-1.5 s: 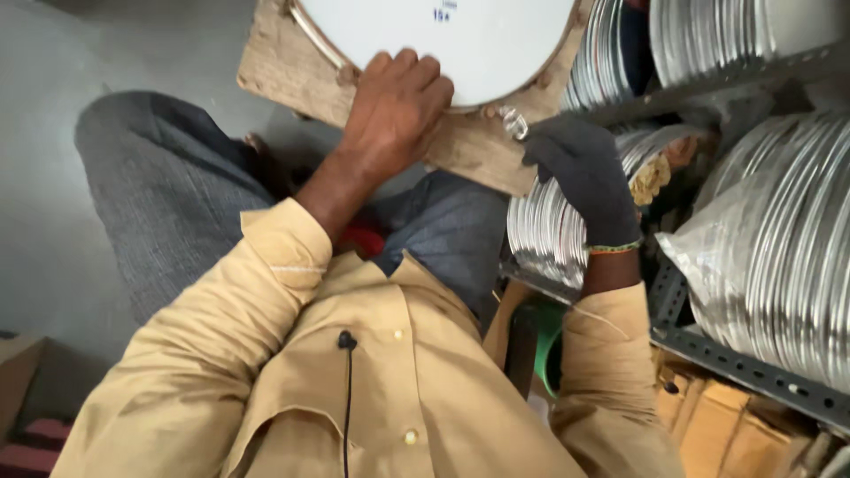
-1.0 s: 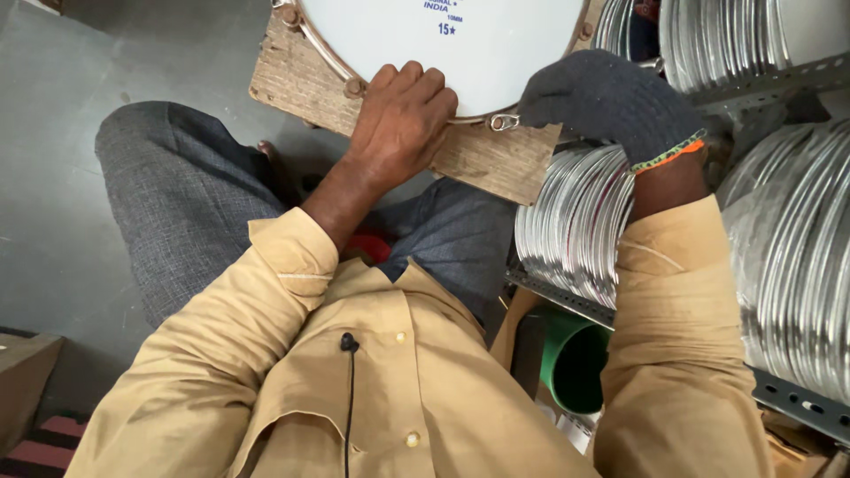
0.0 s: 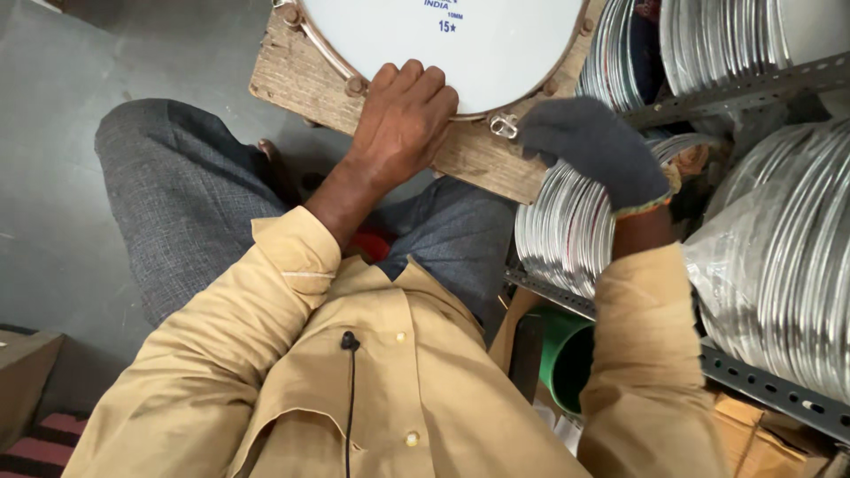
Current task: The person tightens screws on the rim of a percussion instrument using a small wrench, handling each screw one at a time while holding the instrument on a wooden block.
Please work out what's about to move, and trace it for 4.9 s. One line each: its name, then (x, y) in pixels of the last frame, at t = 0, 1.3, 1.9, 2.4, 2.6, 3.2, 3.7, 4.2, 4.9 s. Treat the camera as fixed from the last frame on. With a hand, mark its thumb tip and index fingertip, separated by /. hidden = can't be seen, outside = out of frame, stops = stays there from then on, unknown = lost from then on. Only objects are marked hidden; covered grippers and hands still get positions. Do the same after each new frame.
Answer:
long silver ring wrench: (511, 129) (511, 128) (519, 171) (536, 131) (509, 126) (515, 137) (546, 137) (508, 119) (480, 200)
right hand: (527, 136)/(522, 140) (523, 136)/(518, 140) (511, 147)/(500, 155) (555, 130)/(546, 129) (535, 129)/(528, 130) (516, 140)/(509, 147) (550, 151)/(543, 151) (532, 114)/(527, 110) (504, 151)/(484, 153)

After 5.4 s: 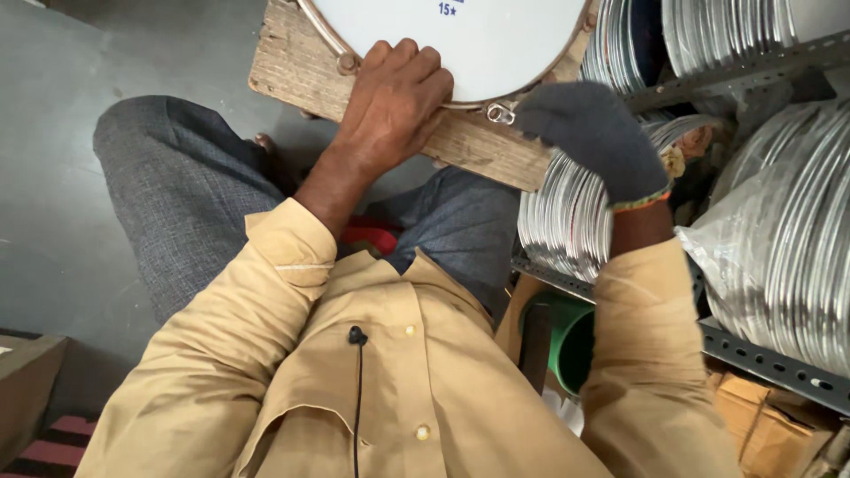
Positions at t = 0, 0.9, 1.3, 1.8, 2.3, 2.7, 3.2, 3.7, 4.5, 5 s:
white drum with copper rim: (444, 27) (454, 38) (483, 49) (465, 38) (474, 43) (471, 30) (466, 44) (455, 39) (455, 16) (450, 16)
long silver ring wrench: (509, 117) (492, 183) (582, 227) (531, 138) (513, 110) (504, 129) (522, 125) (519, 141) (543, 108) (538, 134)
left hand: (444, 103)/(441, 92) (430, 104)/(426, 94) (375, 72)/(374, 55) (448, 111)/(445, 85) (439, 106)/(435, 85) (435, 109)/(434, 97) (431, 108)/(431, 91) (424, 109)/(419, 93) (459, 110)/(457, 83) (461, 108)/(457, 90)
right hand: (520, 121)/(510, 122) (512, 146)/(494, 146) (586, 206)/(576, 198) (545, 146)/(536, 153) (536, 105)/(530, 104) (516, 130)/(513, 121) (527, 141)/(529, 138) (532, 156)/(516, 163) (562, 106)/(558, 105) (534, 126)/(520, 142)

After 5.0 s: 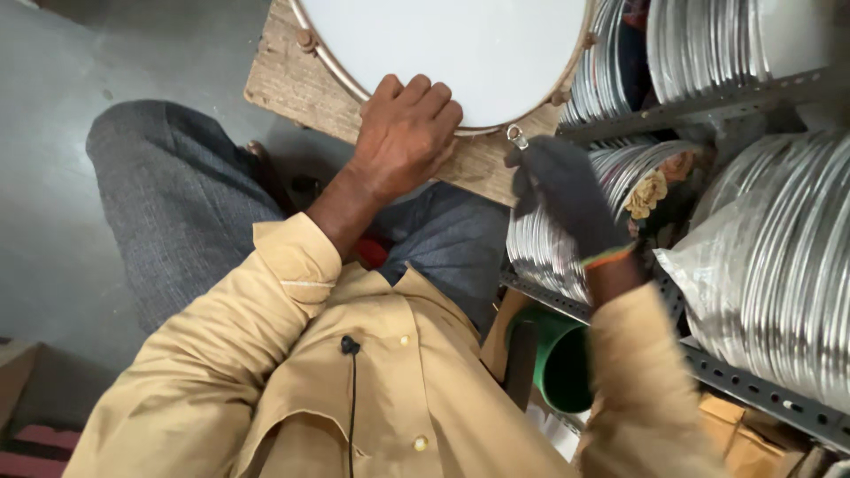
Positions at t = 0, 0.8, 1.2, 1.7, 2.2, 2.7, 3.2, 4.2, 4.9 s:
long silver ring wrench: (527, 159) (524, 134) (500, 213) (524, 147) (523, 144) (564, 144) (520, 138) (503, 158) (486, 223)
left hand: (453, 133)/(449, 116) (446, 136)/(441, 116) (447, 136)/(443, 123) (442, 136)/(439, 117) (447, 133)/(442, 120) (442, 134)/(440, 115) (441, 140)/(435, 121) (423, 130)/(419, 113) (427, 134)/(422, 119)
right hand: (523, 152)/(510, 166) (545, 128)/(541, 121) (515, 165)/(501, 172) (546, 145)/(546, 151) (535, 151)/(529, 158) (558, 157)/(544, 151) (537, 133)/(536, 129) (520, 162)/(517, 169) (484, 180)/(471, 186)

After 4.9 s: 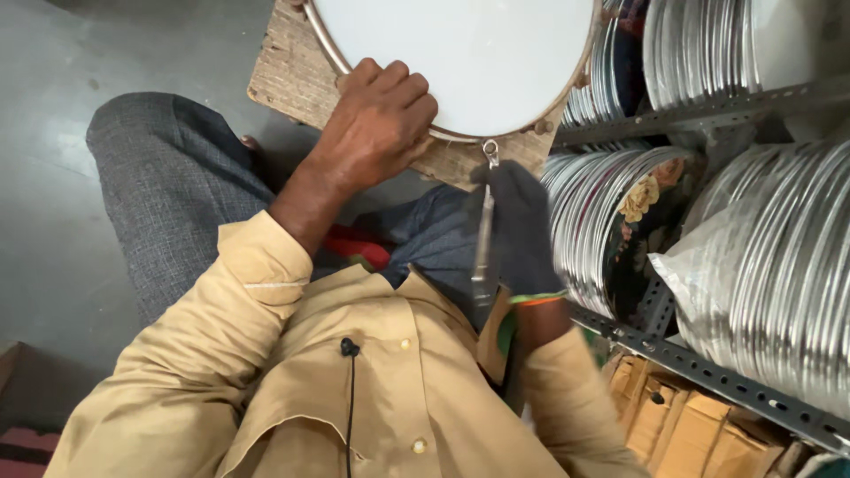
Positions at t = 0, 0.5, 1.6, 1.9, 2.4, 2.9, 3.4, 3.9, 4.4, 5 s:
white drum with copper rim: (452, 49) (462, 63) (456, 53) (454, 48) (446, 50) (456, 65) (457, 54) (449, 51) stops
long silver ring wrench: (485, 223) (545, 178) (518, 155) (517, 143) (508, 144) (553, 177) (493, 157) (583, 116) (485, 172) (584, 146)
left hand: (427, 131)/(423, 116) (414, 149)/(416, 107) (448, 141)/(444, 114) (456, 144)/(460, 116) (468, 142)/(468, 129) (427, 146)/(415, 105) (433, 141)/(421, 99) (429, 144)/(416, 105) (435, 146)/(428, 105) (437, 146)/(420, 106)
right hand: (484, 179)/(471, 185) (559, 189)/(544, 184) (539, 161)/(532, 167) (533, 159)/(531, 151) (523, 149)/(521, 144) (562, 216)/(567, 199) (421, 207)/(434, 199) (653, 86)/(661, 84) (441, 220)/(449, 205) (654, 139)/(661, 147)

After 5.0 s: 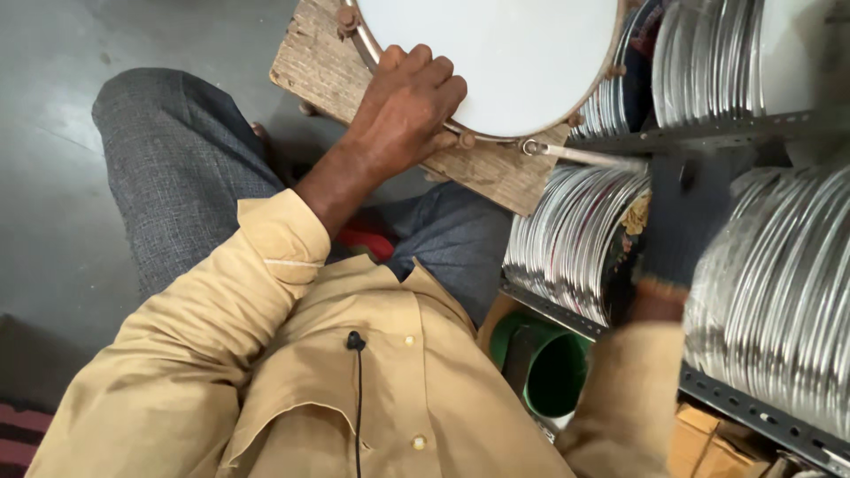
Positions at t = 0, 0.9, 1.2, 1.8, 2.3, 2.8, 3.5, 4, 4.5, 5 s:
white drum with copper rim: (486, 48) (494, 45) (491, 51) (486, 51) (477, 40) (495, 74) (495, 75) (500, 83) (490, 82) (481, 78)
long silver ring wrench: (598, 158) (573, 77) (598, 174) (487, 164) (602, 102) (558, 175) (541, 175) (550, 181) stops
left hand: (462, 140)/(452, 98) (461, 153)/(457, 110) (464, 155)/(459, 110) (461, 137)/(454, 114) (462, 139)/(452, 101) (454, 151)/(444, 110) (447, 146)/(438, 107) (471, 157)/(461, 115) (461, 157)/(459, 126) (480, 153)/(463, 130)
right hand: (666, 158)/(671, 166) outside (645, 173)/(651, 186) (415, 197)/(430, 185) (672, 58)/(671, 75) (592, 186)/(596, 189) (558, 189)/(563, 187) (565, 193)/(571, 189) (561, 192)/(574, 190) (562, 186)/(576, 185)

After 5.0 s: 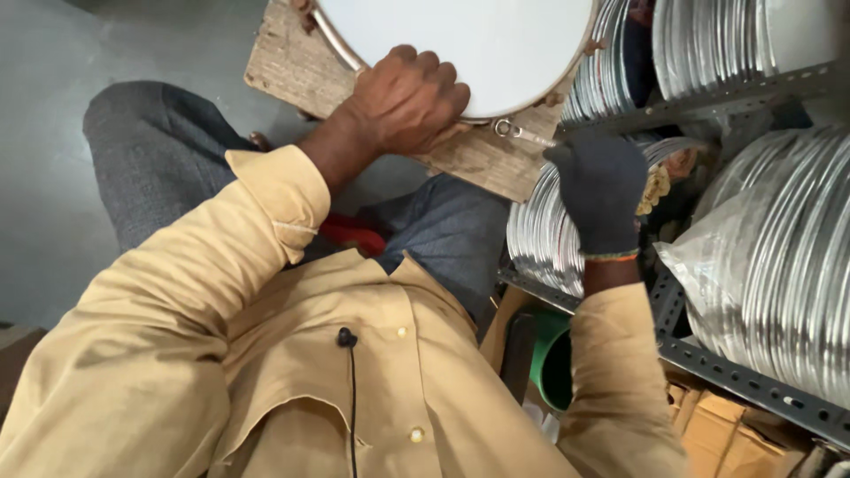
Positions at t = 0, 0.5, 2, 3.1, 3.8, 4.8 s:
white drum with copper rim: (454, 37) (448, 35) (460, 37) (456, 22) (457, 35) (425, 16)
long silver ring wrench: (539, 139) (530, 149) (544, 136) hidden (540, 179) (513, 147)
left hand: (460, 117)/(441, 94) (457, 116)/(439, 88) (457, 125)/(445, 93) (446, 112)/(440, 87) (450, 103)/(451, 88) (380, 93)/(361, 51)
right hand: (547, 144)/(561, 143) (542, 166)/(549, 179) (573, 157)/(560, 154) unknown

